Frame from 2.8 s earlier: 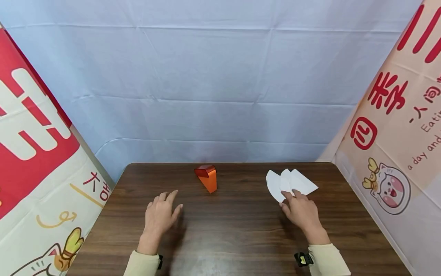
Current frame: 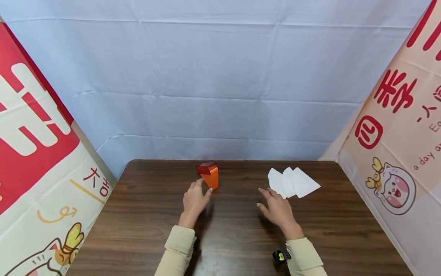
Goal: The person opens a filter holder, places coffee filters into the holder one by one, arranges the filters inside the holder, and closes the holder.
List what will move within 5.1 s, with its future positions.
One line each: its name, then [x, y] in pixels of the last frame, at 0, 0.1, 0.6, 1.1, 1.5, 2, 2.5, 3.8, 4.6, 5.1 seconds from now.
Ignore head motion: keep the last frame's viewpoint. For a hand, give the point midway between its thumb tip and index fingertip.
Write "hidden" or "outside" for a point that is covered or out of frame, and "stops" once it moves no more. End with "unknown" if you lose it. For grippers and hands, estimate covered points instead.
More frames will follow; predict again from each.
orange filter holder with translucent lid: [209, 175] [209, 175] [209, 175] [209, 175] [209, 175] [209, 171] [209, 169] [207, 161] [207, 169] [209, 174]
left hand: [213, 184] [214, 183] [215, 180] [214, 177] [215, 175] [216, 175] [217, 172] [213, 164] [213, 173] [213, 181]
right hand: [264, 196] [263, 195] [259, 194] [255, 192] [250, 191] [245, 189] [243, 186] [241, 174] [243, 180] [244, 187]

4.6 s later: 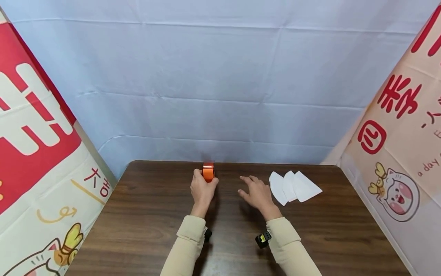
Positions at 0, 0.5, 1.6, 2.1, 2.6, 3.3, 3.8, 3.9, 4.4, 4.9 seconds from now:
orange filter holder with translucent lid: [208, 172] [210, 177] [226, 197] [233, 206] [236, 209] stops
left hand: [214, 176] [214, 183] [221, 202] [229, 207] [231, 209] [230, 211] [229, 206] stops
right hand: [244, 183] [245, 190] [257, 202] [263, 208] [269, 213] unknown

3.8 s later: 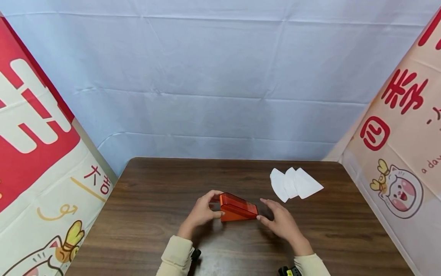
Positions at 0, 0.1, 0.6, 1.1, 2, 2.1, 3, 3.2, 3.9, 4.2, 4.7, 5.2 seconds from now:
right hand: [263, 208] [262, 207] [251, 204] [243, 202] [239, 204] [239, 204] [242, 201] [247, 200] [255, 200] [260, 201] [266, 202] [273, 205]

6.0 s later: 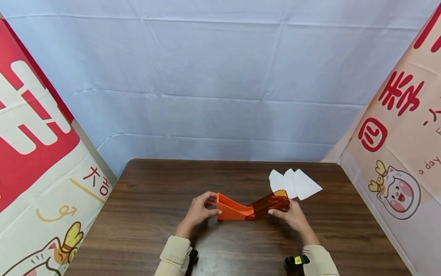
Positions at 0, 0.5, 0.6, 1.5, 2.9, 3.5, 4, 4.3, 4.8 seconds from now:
white paper coffee filter: [277, 181] [277, 181] [277, 181] [277, 181] [277, 181] [279, 181] [282, 181] [282, 180] [287, 179]
right hand: [276, 205] [275, 205] [275, 205] [290, 204] [291, 200] [291, 202] [294, 196] [296, 190] [301, 187]

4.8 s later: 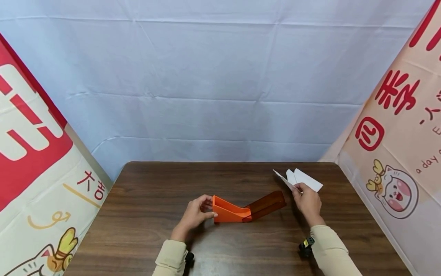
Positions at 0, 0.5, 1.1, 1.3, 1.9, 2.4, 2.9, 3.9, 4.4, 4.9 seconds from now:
white paper coffee filter: [285, 180] [285, 178] [284, 176] [281, 177] [273, 175] [266, 174] [256, 176] [241, 183] [238, 187] [238, 188]
left hand: [221, 208] [221, 208] [220, 207] [220, 206] [220, 203] [219, 202] [219, 202] [226, 179] [226, 183] [229, 183]
right hand: [299, 187] [304, 184] [304, 183] [302, 183] [296, 182] [289, 181] [280, 182] [268, 186] [263, 189] [258, 187]

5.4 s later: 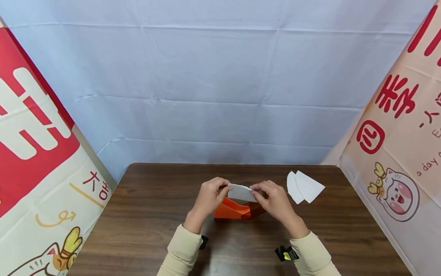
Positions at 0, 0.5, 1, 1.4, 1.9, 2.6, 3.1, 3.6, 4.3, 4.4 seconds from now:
white paper coffee filter: [241, 192] [242, 195] [243, 194] [242, 193] [241, 194] [236, 195] [232, 196] [229, 200] stops
left hand: [236, 188] [237, 189] [232, 191] [226, 194] [223, 199] stops
right hand: [256, 192] [257, 192] [259, 192] [260, 191] [258, 190] [251, 192] [247, 194] [244, 197] [240, 199] [240, 199]

